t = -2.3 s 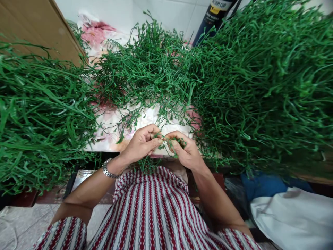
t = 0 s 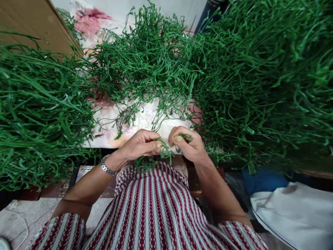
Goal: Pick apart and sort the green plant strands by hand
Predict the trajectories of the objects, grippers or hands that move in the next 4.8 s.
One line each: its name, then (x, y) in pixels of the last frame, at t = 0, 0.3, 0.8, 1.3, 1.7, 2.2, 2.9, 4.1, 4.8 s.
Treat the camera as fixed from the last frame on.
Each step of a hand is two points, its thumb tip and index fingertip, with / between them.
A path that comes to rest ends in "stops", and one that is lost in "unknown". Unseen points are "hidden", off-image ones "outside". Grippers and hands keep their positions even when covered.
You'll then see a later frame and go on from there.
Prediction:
tangled green plant sprig: (159, 149) (156, 142) (149, 141) (135, 136) (139, 131) (131, 126) (157, 130) (152, 137) (156, 145)
small bunch of green stem tips: (185, 138) (172, 137) (169, 140) (195, 153) hidden hidden hidden hidden hidden
left hand: (162, 145)/(154, 152) (163, 129)/(154, 141) (157, 124)/(156, 133) (140, 117)/(137, 127) (142, 114)/(141, 121) (134, 103)/(132, 112) (136, 110)/(141, 105) (145, 142)/(145, 138) (146, 143)/(149, 146)
right hand: (175, 142)/(174, 149) (163, 134)/(160, 135) (160, 141)/(160, 148) (183, 153)/(180, 158) (203, 132)/(215, 115) (192, 136)/(201, 121) (159, 137)/(159, 142) (159, 139)/(155, 133) (147, 148)/(151, 141)

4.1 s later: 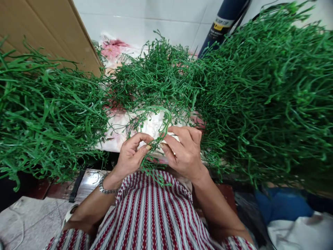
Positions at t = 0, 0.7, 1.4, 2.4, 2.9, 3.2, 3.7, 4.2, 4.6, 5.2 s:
tangled green plant sprig: (158, 141) (161, 148) (164, 155) (161, 152) (164, 158) (156, 178) (152, 159) (160, 163) (151, 149) (159, 147)
left hand: (152, 145)/(152, 142) (152, 147)/(155, 149) (153, 149)/(156, 151) (151, 148)/(152, 155) (152, 152)/(155, 158) (153, 162)/(152, 171) (150, 148)/(148, 153) (149, 153)/(146, 161) (149, 145)/(151, 148) (152, 145)/(154, 141)
right hand: (164, 143)/(160, 137) (153, 150)/(157, 145) (162, 146)/(160, 142) (153, 151)/(154, 144) (156, 152)/(159, 153) (155, 162)/(159, 164) (156, 144)/(155, 145) (153, 157)/(159, 161) (158, 144)/(156, 148) (173, 141)/(168, 139)

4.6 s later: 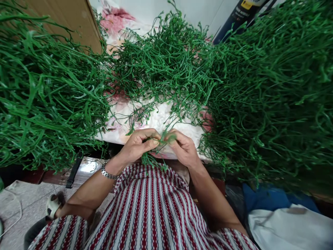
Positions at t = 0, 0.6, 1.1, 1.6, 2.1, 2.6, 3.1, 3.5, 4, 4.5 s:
tangled green plant sprig: (160, 146) (169, 144) (166, 146) (169, 154) (157, 138) (158, 135) (169, 146) (164, 142) (148, 127) (164, 132)
left hand: (160, 141)/(160, 144) (160, 141)/(164, 137) (166, 140)/(166, 136) (166, 142)/(166, 139) (161, 135)/(159, 136) (161, 130)/(158, 132) (162, 136)/(160, 141) (159, 131)/(157, 135) (152, 125)/(149, 126) (164, 129)/(162, 127)
right hand: (169, 141)/(165, 145) (186, 138)/(180, 136) (160, 144)/(161, 137) (159, 148)/(161, 147) (160, 143)/(160, 148) (162, 138)/(168, 147) (163, 139)/(164, 147) (169, 140)/(168, 145) (175, 130)/(170, 132) (159, 134)/(161, 139)

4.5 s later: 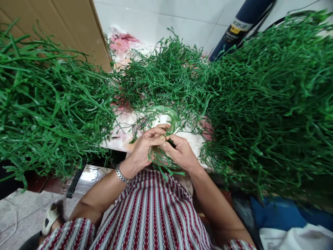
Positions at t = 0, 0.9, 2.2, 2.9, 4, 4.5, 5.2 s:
tangled green plant sprig: (164, 141) (164, 154) (162, 150) (162, 153) (161, 157) (159, 152) (166, 156)
small bunch of green stem tips: hidden (177, 148) (196, 146) (172, 155) hidden (183, 141) (207, 138)
left hand: (165, 138)/(163, 136) (160, 145)/(162, 146) (157, 148)/(160, 151) (158, 153)/(159, 160) (152, 169)/(152, 177) (160, 145)/(161, 150) (153, 154)/(157, 160)
right hand: (160, 143)/(162, 147) (166, 147)/(167, 145) (183, 143)/(178, 141) (162, 157)/(164, 158) (171, 169)/(167, 174) (176, 140)/(173, 141) (165, 158)/(168, 160)

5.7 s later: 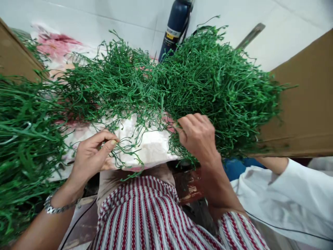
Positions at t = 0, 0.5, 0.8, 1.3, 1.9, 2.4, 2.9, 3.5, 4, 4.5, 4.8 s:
tangled green plant sprig: (125, 149) (116, 144) (118, 145) (119, 136) (117, 140) (121, 148) (124, 146) (119, 152) (112, 144) (123, 150) (125, 152)
left hand: (114, 141)/(116, 141) (103, 130)/(104, 130) (107, 134)/(110, 135) (102, 142)/(111, 140) (109, 140)/(111, 145) (112, 151)/(118, 151) (121, 142)/(123, 146) (120, 147)/(122, 151) (110, 140)/(112, 141) (120, 147)/(123, 149) (124, 150)/(124, 154)
right hand: (174, 126)/(175, 127) (174, 129)/(177, 122) (155, 135)/(150, 126) (127, 146)/(129, 149) (132, 167)/(127, 162) (125, 145)/(122, 142) (126, 143)/(126, 145) (122, 146)/(128, 151) (113, 146)/(112, 139) (126, 148)/(124, 149) (128, 149)/(125, 149)

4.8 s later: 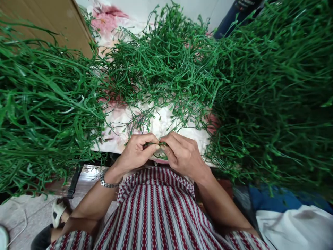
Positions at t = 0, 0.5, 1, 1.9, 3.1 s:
tangled green plant sprig: (160, 147) (161, 156) (161, 154) (156, 150) (165, 146)
left hand: (159, 145)/(158, 149) (163, 151)/(157, 159) (163, 148)/(160, 154) (157, 135)/(156, 134) (165, 141)/(162, 137)
right hand: (164, 146)/(160, 143) (163, 153)/(168, 158) (173, 151)/(168, 155) (165, 154)/(167, 147) (161, 148)/(160, 143)

